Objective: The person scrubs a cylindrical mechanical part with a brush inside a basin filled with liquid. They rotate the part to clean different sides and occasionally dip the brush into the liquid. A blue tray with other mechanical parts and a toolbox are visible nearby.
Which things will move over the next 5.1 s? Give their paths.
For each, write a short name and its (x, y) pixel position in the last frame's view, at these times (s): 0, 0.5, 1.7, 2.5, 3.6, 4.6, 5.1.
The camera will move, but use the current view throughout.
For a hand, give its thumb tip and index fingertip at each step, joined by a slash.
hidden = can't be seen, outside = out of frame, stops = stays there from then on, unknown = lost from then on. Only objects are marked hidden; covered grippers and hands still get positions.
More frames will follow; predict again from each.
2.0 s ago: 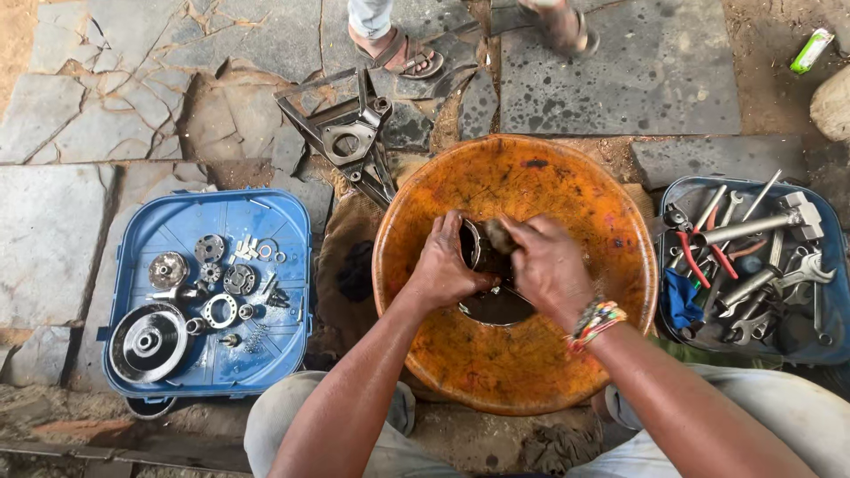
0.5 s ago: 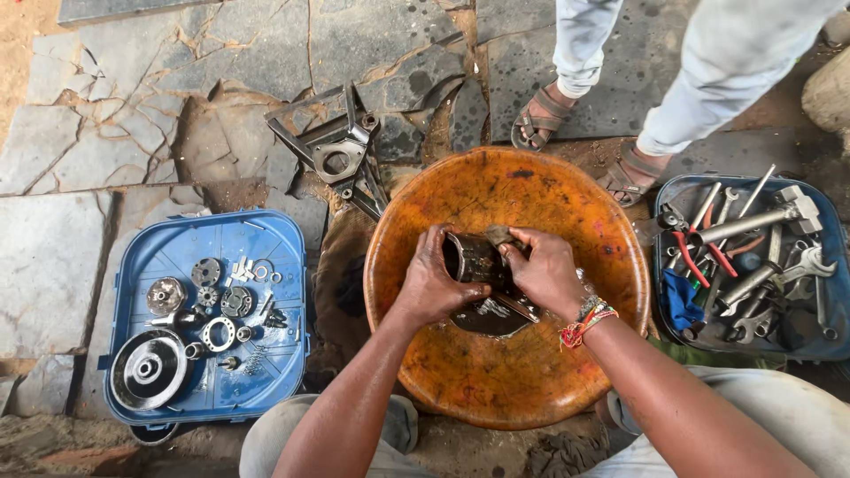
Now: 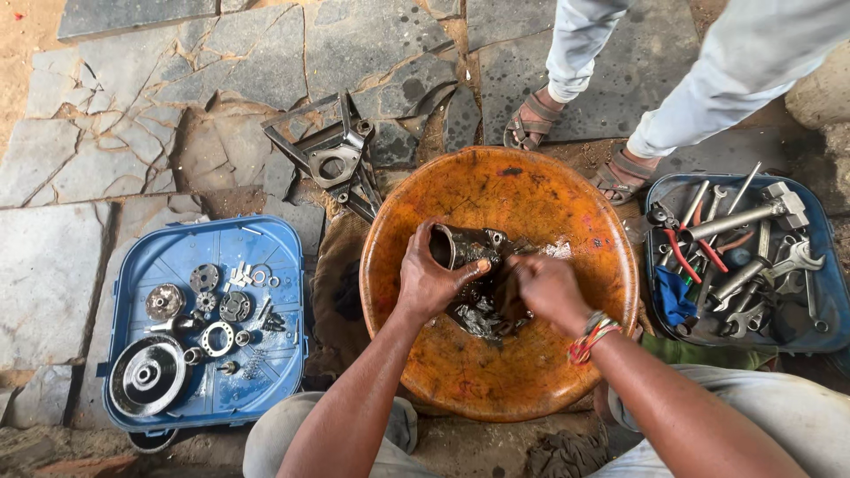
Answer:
dark cylindrical metal housing: (467, 250) (467, 254) (478, 270) (484, 261) (448, 248) (468, 265) (470, 275)
dirty brown rag: (510, 276) (524, 267) (514, 274) hidden (517, 253) (526, 248) (498, 271)
left hand: (488, 267)/(433, 218) (483, 252)/(436, 222) (470, 255)/(440, 258) (468, 250)/(439, 247) (428, 237)/(403, 229) (459, 250)/(420, 249) (489, 278)/(462, 258)
right hand: (519, 261)/(522, 274) (533, 239)/(529, 238) (501, 274)/(496, 271) (494, 309)/(486, 305) (522, 270)/(528, 253) (525, 256)/(517, 246) (508, 282)/(489, 260)

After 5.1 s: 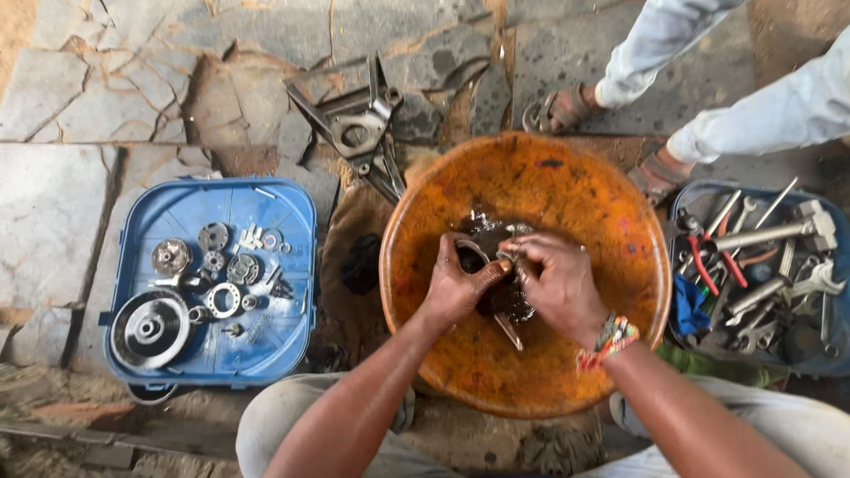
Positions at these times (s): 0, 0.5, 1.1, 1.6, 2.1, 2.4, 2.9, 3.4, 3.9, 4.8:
dark cylindrical metal housing: (483, 260) (493, 259) (498, 255) (496, 250) (495, 254) (499, 262) (504, 269) (516, 272) (521, 272) (542, 275)
dirty brown rag: (514, 259) (533, 263) hidden hidden (534, 269) (531, 268) (533, 283) (536, 303) (549, 290) (576, 262)
left hand: (503, 265)/(476, 243) (499, 257)/(473, 239) (493, 245)/(473, 235) (493, 251)/(471, 237) (508, 263)/(475, 236) (488, 254)/(463, 246) (492, 248)/(498, 225) (493, 254)/(492, 229) (494, 251)/(489, 221) (520, 256)/(506, 236)
right hand: (523, 271)/(507, 247) (532, 274)/(529, 254) (507, 306)/(508, 285) (506, 304)/(506, 290) (527, 286)/(520, 268) (519, 281)/(509, 270) (564, 290)/(557, 288) (541, 294)/(544, 258) (549, 290)/(558, 265) (573, 270)/(581, 259)

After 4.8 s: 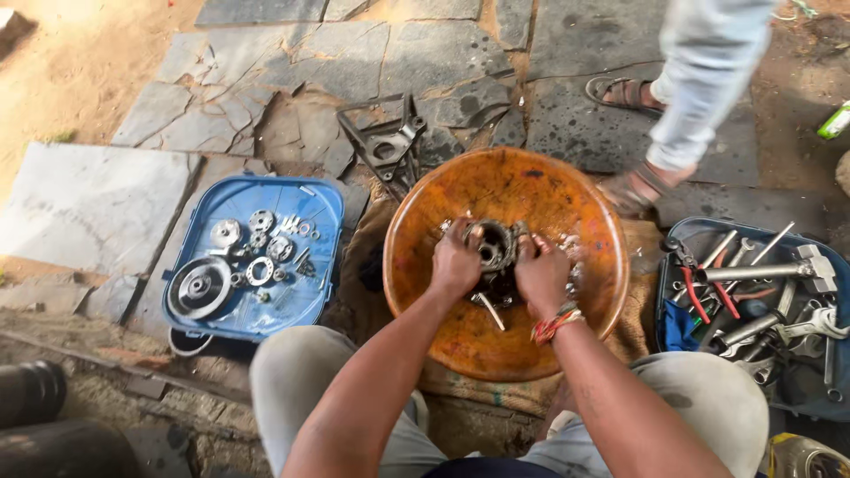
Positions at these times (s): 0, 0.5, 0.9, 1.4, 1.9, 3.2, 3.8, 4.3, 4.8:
dark cylindrical metal housing: (494, 250) (469, 244) (474, 244) (469, 249) (460, 241) (484, 251) (482, 247) stops
dirty brown rag: (525, 240) (505, 233) (506, 224) (498, 234) (462, 210) hidden (506, 249) (500, 258) (482, 244)
left hand: (474, 233)/(464, 219) (458, 228)/(448, 218) (458, 225)/(453, 218) (463, 231)/(466, 212) (481, 276)/(481, 233) (499, 278)/(506, 228) (498, 284)/(487, 224) (493, 281)/(480, 220) (497, 280)/(493, 224)
right hand: (522, 246)/(529, 239) (507, 244)/(506, 226) (508, 243)/(508, 232) (499, 236)/(501, 228) (460, 241)/(452, 232) (502, 254)/(498, 252) (504, 243)/(507, 227) (514, 270)/(505, 255) (495, 246)/(495, 258)

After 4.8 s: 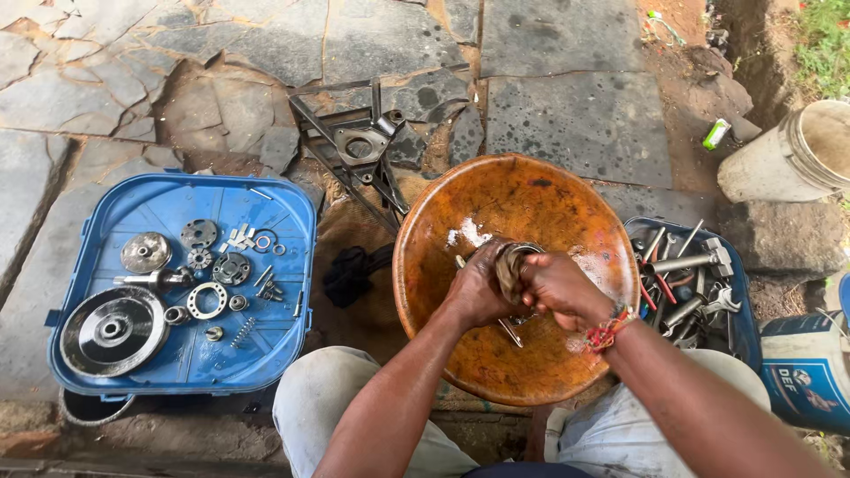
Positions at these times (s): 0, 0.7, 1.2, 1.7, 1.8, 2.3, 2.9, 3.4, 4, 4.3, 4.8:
dirty brown rag: (509, 272) (525, 270) hidden hidden hidden hidden hidden (562, 256) (518, 285) (560, 240) (551, 265)
left hand: (539, 310)/(523, 253) (539, 315)/(515, 241) (534, 305)/(530, 264) (535, 304)/(518, 252) (535, 306)/(518, 251) (521, 303)/(520, 255) (534, 316)/(520, 257) (528, 305)/(510, 241) (528, 311)/(515, 249) (528, 305)/(511, 244) (527, 303)/(502, 244)
right hand: (523, 275)/(521, 287) (570, 286)/(546, 276) (529, 292)/(505, 275) (546, 289)/(536, 283) (540, 297)/(531, 286) (521, 286)/(506, 268) (518, 298)/(511, 290) (569, 264)/(562, 251) (523, 289)/(517, 288) (565, 251)/(567, 250) (548, 278)/(534, 272)

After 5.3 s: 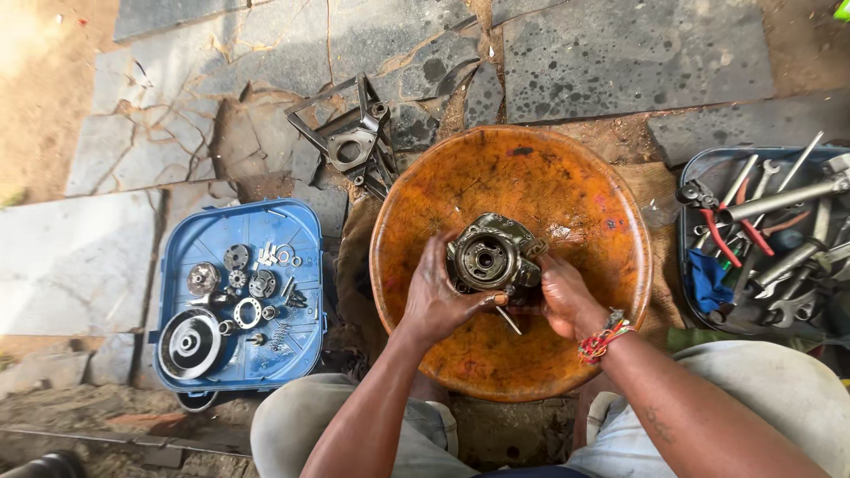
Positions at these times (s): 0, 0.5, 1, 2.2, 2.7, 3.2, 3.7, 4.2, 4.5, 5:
dark cylindrical metal housing: (491, 259) (497, 255) (478, 257) (468, 270) (468, 263) (476, 272) (478, 265) (496, 273) (511, 278) (509, 279)
dirty brown rag: (538, 251) (535, 248) (532, 244) (509, 262) (512, 274) (512, 274) (512, 274) hidden hidden hidden
cream-handled toothbrush: (509, 320) (509, 320) (509, 320) (509, 320) (496, 306) (535, 322) (514, 283) (477, 283) (467, 289) (486, 278)
left hand: (503, 298)/(457, 232) (512, 302)/(490, 270) (496, 279)/(468, 258) (439, 254)/(434, 263) (427, 237)/(432, 248) (435, 232)/(443, 246) (428, 221)/(440, 223) (455, 227)/(448, 212) (479, 247)/(467, 236) (471, 244)/(480, 245)
right hand: (533, 249)/(518, 250) (534, 252)/(519, 249) (526, 246)/(513, 253) (516, 271)/(534, 241) (524, 319)/(526, 310) (573, 343)/(558, 315) (566, 315)/(544, 281) (544, 280)/(502, 267) (549, 292)/(497, 273) (555, 289)/(507, 272)

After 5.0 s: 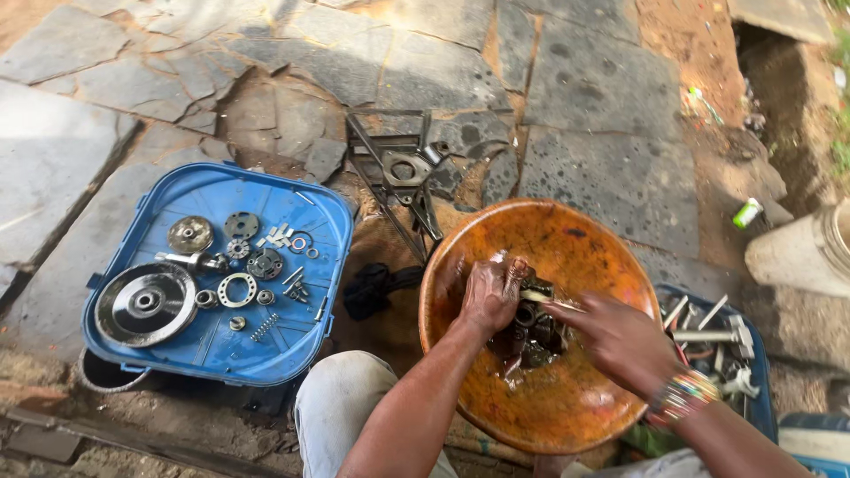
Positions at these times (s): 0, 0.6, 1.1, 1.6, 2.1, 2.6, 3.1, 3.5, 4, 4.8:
cream-handled toothbrush: (550, 303) (554, 310) (547, 299) (546, 298) (531, 301) (526, 288) (542, 310) (537, 303) (535, 296) (526, 296)
left hand: (510, 278)/(508, 282) (505, 267)/(509, 279) (501, 277)/(511, 283) (510, 264)/(512, 249) (508, 269)/(510, 254) (506, 272)/(512, 258) (509, 268)/(508, 256) (510, 278)/(519, 261) (511, 278)/(517, 261) (519, 260)/(521, 248)
right hand: (595, 326)/(550, 306) (594, 327)/(539, 300) (569, 333)/(550, 302) (560, 333)/(540, 291) (548, 318)/(530, 288) (548, 323)/(531, 299) (574, 349)/(540, 309) (558, 337)/(534, 300) (565, 337)/(536, 297) (566, 322)/(535, 297)

